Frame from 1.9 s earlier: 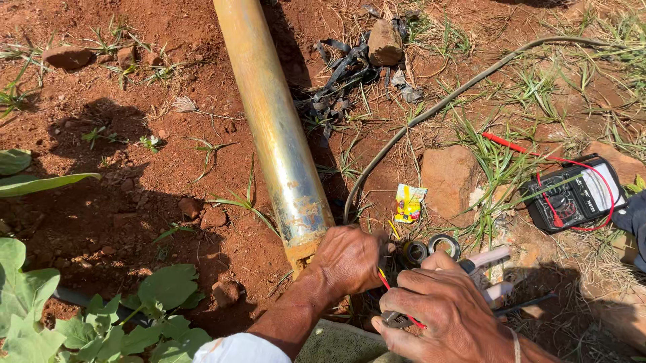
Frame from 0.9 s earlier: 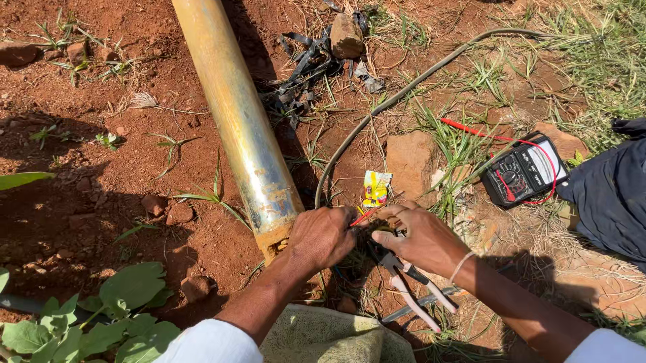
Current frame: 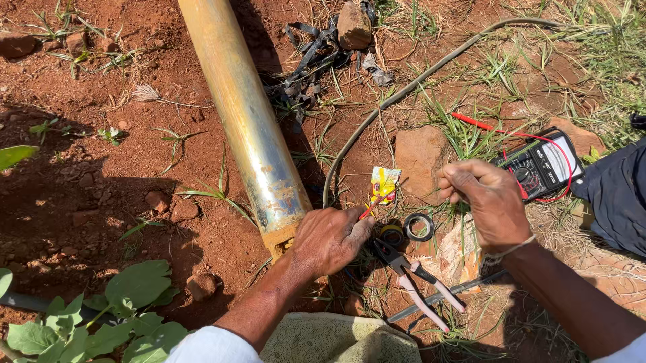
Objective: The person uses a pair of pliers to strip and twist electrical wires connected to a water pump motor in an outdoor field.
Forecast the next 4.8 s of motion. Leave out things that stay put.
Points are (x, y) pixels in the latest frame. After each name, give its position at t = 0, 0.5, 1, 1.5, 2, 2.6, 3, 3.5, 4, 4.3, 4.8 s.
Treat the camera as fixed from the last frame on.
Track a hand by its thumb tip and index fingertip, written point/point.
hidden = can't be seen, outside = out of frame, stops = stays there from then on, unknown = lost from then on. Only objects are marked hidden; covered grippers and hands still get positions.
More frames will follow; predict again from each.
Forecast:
red and yellow pump wires: (367, 212) (360, 217) (364, 226) (363, 211) (349, 219) (350, 212) (352, 214) (354, 226) (341, 235) stops
left hand: (371, 222)/(363, 219) (364, 232)/(355, 219) (335, 252)/(339, 247) (340, 240)/(342, 237) (346, 242)/(340, 236) (350, 230)/(331, 231) (351, 231)/(337, 229) (347, 234)/(335, 232) (342, 252)/(330, 245) (343, 251)/(332, 245) (342, 247)/(326, 237)
right hand: (448, 169)/(440, 173) (415, 169)/(399, 188) (349, 240)/(349, 244) (351, 226)/(352, 237) (349, 224)/(350, 238) outside (378, 185)/(366, 189) (374, 204)/(356, 210) (359, 216)/(347, 226) (360, 214)/(347, 225) (357, 221)/(347, 232)

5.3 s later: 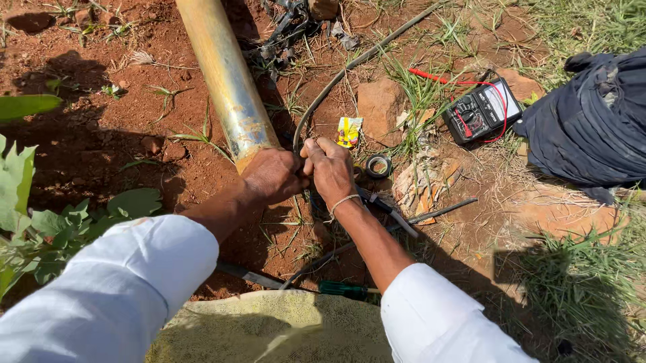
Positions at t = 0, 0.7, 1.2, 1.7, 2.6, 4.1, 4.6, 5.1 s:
pink-handled pliers: (382, 207) (382, 207) (382, 207) (382, 207) (382, 207) (352, 189) (339, 187) (323, 196)
red and yellow pump wires: (303, 161) (314, 151) (309, 150) (307, 141) (309, 140) (294, 125) (291, 127) (299, 125)
left hand: (310, 183)/(299, 175) (306, 172)/(304, 164) (307, 169)/(315, 162) (301, 159)/(306, 162) (306, 158)/(309, 146) (302, 147)/(299, 140) (301, 140)/(295, 137) (302, 148)/(302, 143)
right hand: (313, 142)/(308, 159) (334, 167)/(342, 142) (321, 180)/(324, 152) (320, 155)/(337, 160) (318, 160)/(340, 161) (343, 210)/(341, 190) (327, 205)/(333, 192) (316, 193)/(313, 194)

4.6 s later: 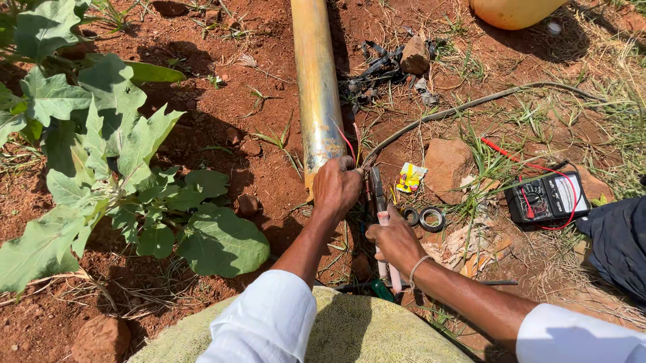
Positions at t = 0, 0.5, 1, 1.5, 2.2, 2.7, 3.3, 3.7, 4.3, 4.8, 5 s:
pink-handled pliers: (384, 220) (364, 222) (382, 213) (370, 212) (368, 216) (401, 188) (371, 213) (411, 188) (394, 200) (381, 204) (379, 204)
red and yellow pump wires: (354, 156) (362, 156) (359, 156) (360, 156) (355, 158) (353, 166) (364, 156) (360, 162) (371, 164) (356, 157) (357, 159)
left hand: (360, 169)/(355, 166) (359, 177)/(359, 173) (361, 175)/(355, 170) (360, 176)/(355, 173) (359, 173)/(355, 167) (360, 176)/(355, 181) (361, 179)/(358, 172) (360, 178)/(357, 164) (376, 172)/(377, 171) (368, 162)/(366, 164) (370, 165)/(369, 168)
right hand: (369, 233)/(376, 223) (359, 220)/(355, 221) (370, 221)/(372, 209) (362, 225)/(371, 213) (355, 232)/(361, 220) (391, 195)/(389, 185) (370, 224)/(376, 214) (399, 193)/(398, 184) (383, 215)/(389, 198) (375, 219)/(384, 208) (375, 219)/(382, 210)

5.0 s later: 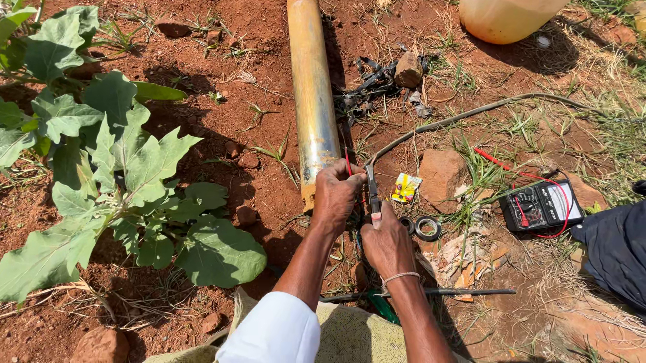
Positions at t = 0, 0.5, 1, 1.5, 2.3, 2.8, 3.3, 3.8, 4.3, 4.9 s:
pink-handled pliers: (376, 213) (397, 199) (374, 212) (389, 214) (405, 199) (378, 213) (401, 200) (403, 199) (381, 204) (392, 207)
red and yellow pump wires: (351, 169) (344, 175) (345, 172) (338, 175) (343, 175) (351, 172) (364, 177) (366, 170) (358, 165) (360, 173)
left hand: (363, 175)/(363, 178) (359, 180)/(360, 183) (358, 177)/(357, 181) (353, 178)/(356, 181) (357, 182)/(358, 185) (359, 181)/(359, 183) (363, 179)/(359, 162) (369, 167)/(367, 157) (351, 171)/(362, 172) (360, 167)/(365, 169)
right hand: (370, 227)/(377, 218) (386, 207)/(384, 193) (372, 224)/(376, 219) (379, 218)/(377, 210) (394, 206)/(391, 196) (371, 217)/(368, 220) (386, 207)/(384, 194) (387, 209)/(386, 195) (378, 215)/(380, 201) (380, 214)/(377, 198)

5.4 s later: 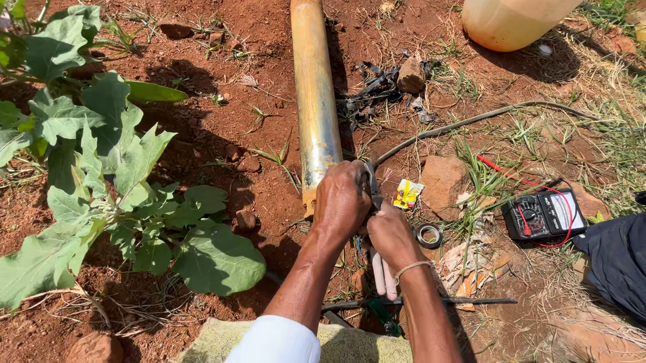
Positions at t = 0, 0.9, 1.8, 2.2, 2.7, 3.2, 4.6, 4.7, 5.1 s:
pink-handled pliers: (378, 217) (374, 217) (378, 217) (376, 214) (388, 215) (375, 213) (377, 216) (371, 215) (363, 213)
red and yellow pump wires: (363, 176) (360, 172) (355, 174) (358, 171) (359, 180) (353, 172) (347, 175) stops
left hand: (359, 186)/(363, 178) (355, 191)/(354, 178) (353, 169)/(356, 171) (359, 173)/(356, 172) (351, 179)/(358, 175) (352, 175)/(350, 172) (344, 174)/(350, 181) (341, 175)/(346, 182) (344, 177)/(350, 188)
right hand: (371, 220)/(362, 217) (370, 225)/(375, 212) (367, 225)/(368, 221) (365, 212)/(360, 214) (378, 221)/(375, 216) (370, 215)/(370, 210) (364, 222)/(362, 214) (359, 226)/(361, 223) (351, 213)/(345, 218)

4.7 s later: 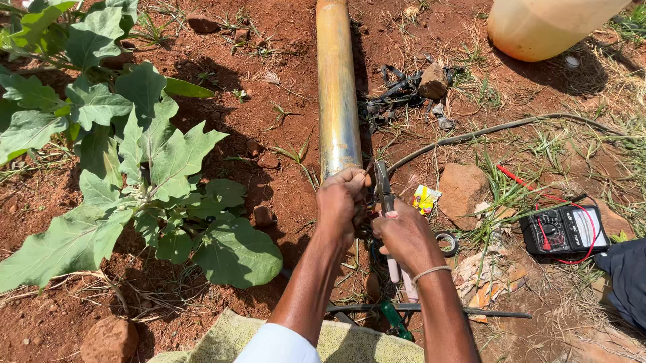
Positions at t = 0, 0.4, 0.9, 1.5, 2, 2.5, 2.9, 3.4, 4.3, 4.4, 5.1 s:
pink-handled pliers: (389, 216) (380, 214) (385, 221) (397, 209) (375, 215) (381, 220) stops
red and yellow pump wires: (367, 171) (368, 176) (372, 174) (381, 184) (364, 175) (365, 173) (365, 173) (363, 174) (370, 181) (369, 182) (362, 179)
left hand: (360, 174)/(365, 181) (363, 177)/(368, 188) (366, 176)/(371, 183) (375, 182)/(374, 184) (360, 180)/(362, 174) (361, 177)/(363, 175) (357, 181)/(358, 171) (352, 190)/(356, 169) (362, 198)/(364, 174) (361, 196)/(365, 173) (352, 177)/(357, 183)
right hand: (376, 226)/(377, 224) (368, 214)/(362, 218) (379, 226)/(369, 223) (389, 207)/(385, 207) (375, 229)/(363, 220) (372, 229)/(364, 220) (367, 230)/(356, 216) (370, 229)/(364, 223) (371, 230)/(363, 226) (372, 226)/(364, 227) (364, 226)/(362, 220)

